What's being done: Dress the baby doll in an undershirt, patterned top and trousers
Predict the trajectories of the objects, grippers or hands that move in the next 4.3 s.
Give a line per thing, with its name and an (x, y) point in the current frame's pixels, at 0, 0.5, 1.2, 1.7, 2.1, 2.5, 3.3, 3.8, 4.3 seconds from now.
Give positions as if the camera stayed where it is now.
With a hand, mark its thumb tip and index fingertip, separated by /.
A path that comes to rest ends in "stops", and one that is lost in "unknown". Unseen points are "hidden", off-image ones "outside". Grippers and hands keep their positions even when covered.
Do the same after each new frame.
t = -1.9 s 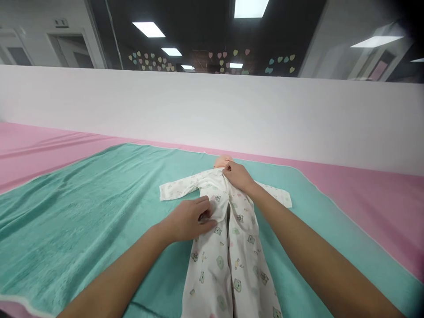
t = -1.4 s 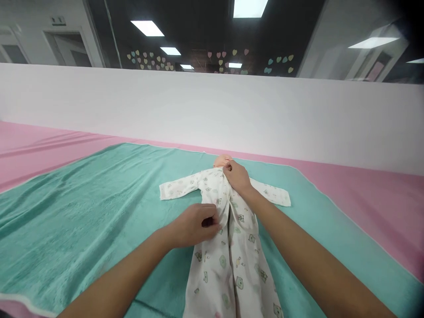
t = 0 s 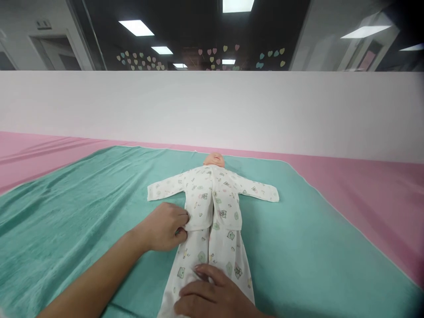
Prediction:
baby doll in patterned pajamas: (213, 223) (213, 223) (213, 218) (218, 208) (221, 202) (222, 201) (222, 199) (224, 199) (223, 204)
white patterned baby top: (213, 194) (213, 196) (217, 192) (222, 182) stops
left hand: (178, 229)/(174, 231) (181, 225)/(182, 230) (201, 202)/(202, 199) (215, 187)/(213, 181) (207, 186)/(208, 180) (208, 202)/(208, 192) (206, 199)/(204, 188) (207, 206)/(203, 201) (200, 206)/(198, 205)
right hand: (183, 314)/(177, 314) (207, 296)/(196, 272) (241, 204)/(238, 194) (239, 189)/(240, 179) (247, 194)/(245, 182) (243, 199)/(240, 197) (245, 209)/(241, 204) (243, 200)/(242, 205) (245, 224)/(241, 228)

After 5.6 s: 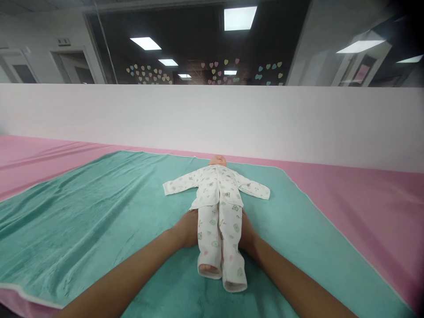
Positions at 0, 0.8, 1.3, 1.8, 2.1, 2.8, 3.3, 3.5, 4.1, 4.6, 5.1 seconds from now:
left hand: (216, 230)/(218, 220) (199, 228)/(208, 226) (192, 212)/(202, 207) (189, 216)/(201, 207) (184, 215)/(192, 215) (174, 199)/(171, 190) (178, 190)/(174, 180) (176, 188)/(176, 182) (167, 186)/(167, 182) (161, 185)/(165, 184) (185, 196)/(188, 187)
right hand: (221, 222)/(219, 215) (239, 229)/(230, 226) (242, 211)/(234, 202) (243, 217)/(237, 217) (251, 202)/(247, 201) (244, 197)/(242, 184) (245, 201)/(246, 193) (258, 195)/(261, 185) (274, 186)/(274, 184) (274, 191)/(272, 187) (254, 195)/(259, 185)

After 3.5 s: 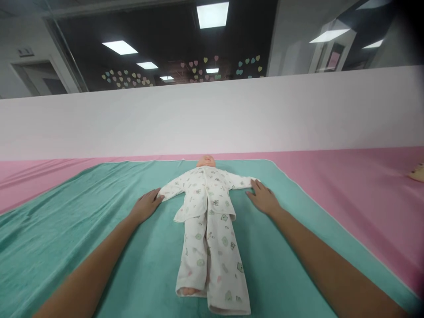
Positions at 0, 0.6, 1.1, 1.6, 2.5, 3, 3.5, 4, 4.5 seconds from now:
left hand: (163, 196)/(164, 190) (153, 195)/(153, 192) (147, 195)/(152, 193) (173, 204)/(176, 194) (176, 206)/(187, 195) (174, 206)/(182, 208) (210, 187)/(206, 193) (204, 189)/(208, 189) (204, 191)/(205, 191)
right hand: (250, 191)/(252, 180) (265, 180)/(264, 177) (265, 184)/(263, 181) (246, 192)/(250, 180) (238, 211)/(230, 214) (248, 201)/(240, 196) (231, 206)/(224, 195) (231, 205)/(226, 193) (224, 205)/(217, 194)

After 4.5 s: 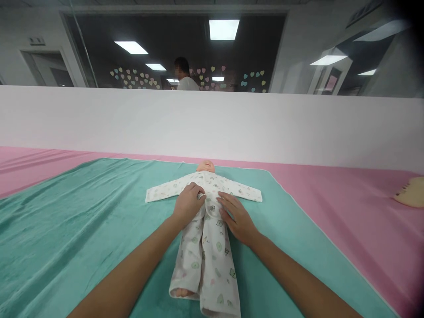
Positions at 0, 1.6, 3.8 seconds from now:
left hand: (204, 196)/(204, 195) (175, 201)/(182, 190) unknown
right hand: (222, 210)/(216, 199) (246, 200)/(244, 195) (275, 216)/(272, 206)

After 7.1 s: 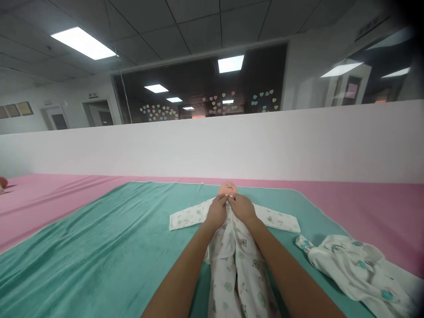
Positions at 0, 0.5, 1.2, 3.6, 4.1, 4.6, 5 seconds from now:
right hand: (232, 197)/(233, 203) (244, 202)/(242, 209) (234, 211)/(236, 217) unknown

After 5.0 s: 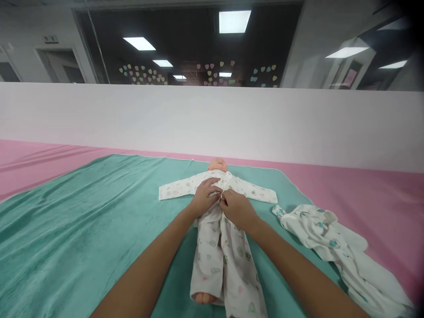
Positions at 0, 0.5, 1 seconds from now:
right hand: (225, 200)/(227, 204) (226, 194)/(228, 199) (243, 192)/(243, 197)

